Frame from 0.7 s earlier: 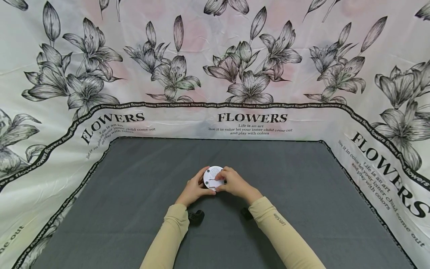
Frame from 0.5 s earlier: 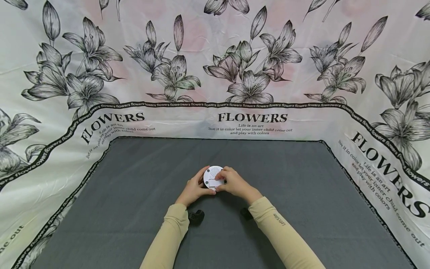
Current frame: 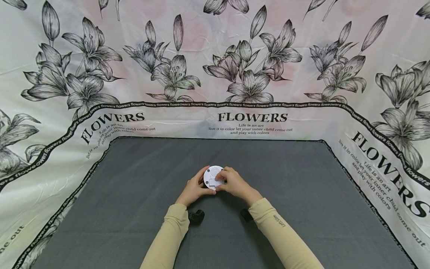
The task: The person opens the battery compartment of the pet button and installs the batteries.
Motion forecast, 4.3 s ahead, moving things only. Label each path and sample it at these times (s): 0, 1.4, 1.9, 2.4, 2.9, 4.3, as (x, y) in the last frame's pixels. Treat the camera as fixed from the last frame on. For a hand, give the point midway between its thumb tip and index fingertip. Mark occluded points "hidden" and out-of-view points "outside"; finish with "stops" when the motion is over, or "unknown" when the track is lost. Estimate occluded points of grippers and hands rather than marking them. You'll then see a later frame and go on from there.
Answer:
round pink and white pet button: hidden (214, 177) (215, 177) (216, 177) (217, 177) (222, 178)
right hand: (219, 184) (219, 185) (225, 174) (226, 177) (226, 177) (230, 176)

